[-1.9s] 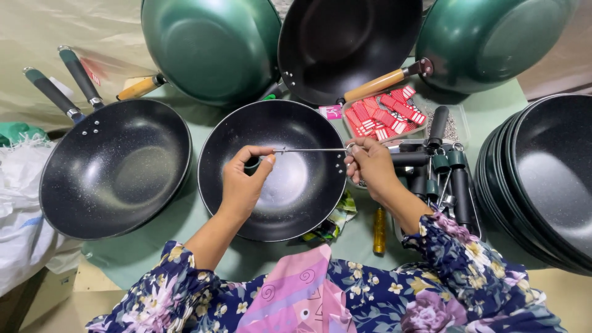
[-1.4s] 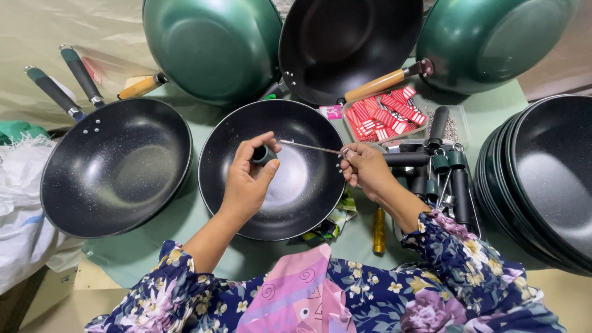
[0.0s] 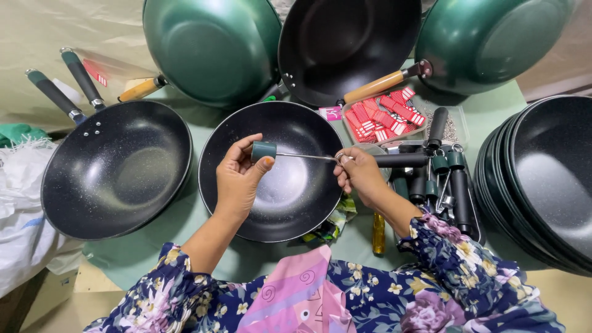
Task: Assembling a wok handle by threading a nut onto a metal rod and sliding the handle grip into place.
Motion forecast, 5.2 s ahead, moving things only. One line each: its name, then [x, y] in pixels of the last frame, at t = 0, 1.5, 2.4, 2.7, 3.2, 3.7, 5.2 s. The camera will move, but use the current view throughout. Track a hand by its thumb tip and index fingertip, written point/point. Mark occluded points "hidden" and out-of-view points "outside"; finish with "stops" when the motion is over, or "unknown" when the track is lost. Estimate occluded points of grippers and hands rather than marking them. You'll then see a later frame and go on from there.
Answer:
metal rod with ring end: [307, 156] [320, 151] [315, 152] [313, 149] [328, 150] [314, 154] [470, 128]
dark green handle end cap: [264, 152] [288, 156] [330, 155] [334, 155] [317, 152] [288, 154] [515, 125]
left hand: [273, 157]/[259, 137] [284, 177]/[282, 155] [287, 176]/[284, 140] [283, 175]/[276, 137] [288, 184]/[285, 158] [275, 166]/[277, 152] [360, 157]/[369, 143]
right hand: [343, 157]/[337, 157] [358, 143]/[347, 136] [344, 159]/[332, 160] [350, 155]/[339, 157] [367, 140]/[355, 137] [363, 153]/[352, 150] [532, 118]/[544, 108]

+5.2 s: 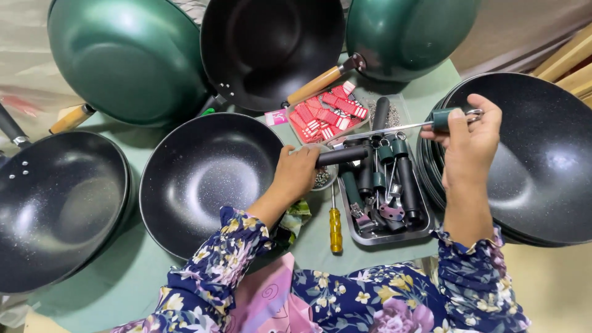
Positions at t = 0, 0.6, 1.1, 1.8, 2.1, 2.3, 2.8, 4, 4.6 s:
metal rod with ring end: [405, 127] [402, 133] [381, 139] [379, 137] [381, 136] [381, 135] [379, 136] stops
dark green handle end cap: [444, 119] [427, 123] [414, 128] [366, 145] stops
left hand: [312, 166]/[319, 150] [313, 166]/[309, 161] [315, 171]/[309, 160] [311, 169]/[308, 156] [309, 169]/[309, 155] [309, 170]/[309, 155] [309, 170]/[309, 155] [300, 173]/[295, 159] [299, 171]/[294, 159]
right hand: [457, 112]/[468, 100] [440, 115]/[449, 101] [425, 120]/[436, 106] [371, 136]/[376, 125] [375, 136]/[380, 124] [375, 136]/[381, 124] [374, 137]/[376, 127] [381, 138]/[375, 135] [384, 136]/[377, 133]

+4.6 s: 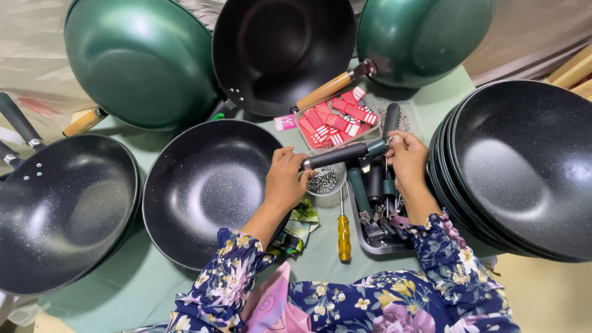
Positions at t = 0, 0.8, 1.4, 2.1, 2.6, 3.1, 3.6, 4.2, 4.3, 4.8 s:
right hand: [396, 138]/[389, 134] [393, 137]/[387, 133] [393, 136]/[387, 132] [377, 140]/[385, 129] [375, 139]/[389, 129] [371, 145]/[371, 135] [375, 144]/[375, 137] [374, 143]/[380, 133] [374, 142]/[384, 128] [373, 137]/[378, 137]

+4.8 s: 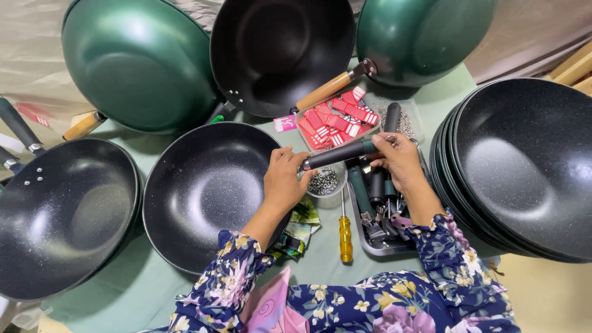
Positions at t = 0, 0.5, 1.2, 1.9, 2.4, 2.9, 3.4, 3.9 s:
right hand: [374, 136]/[379, 135] [373, 138]/[377, 138] [373, 147]/[377, 137] [372, 147]/[378, 137] [374, 144]/[378, 137] [390, 132]/[382, 127] [389, 134]/[382, 134] [390, 139]/[388, 129]

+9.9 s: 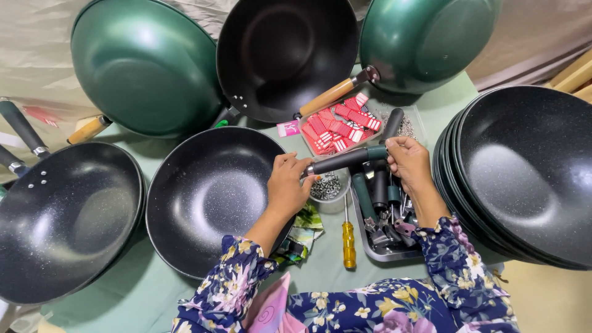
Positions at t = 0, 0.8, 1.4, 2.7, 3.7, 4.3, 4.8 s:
right hand: [389, 140]/[388, 140] [394, 145]/[389, 134] [390, 156]/[388, 138] [391, 146]/[383, 142] [390, 147]/[385, 141] [391, 154]/[387, 138] [393, 145]/[385, 144]

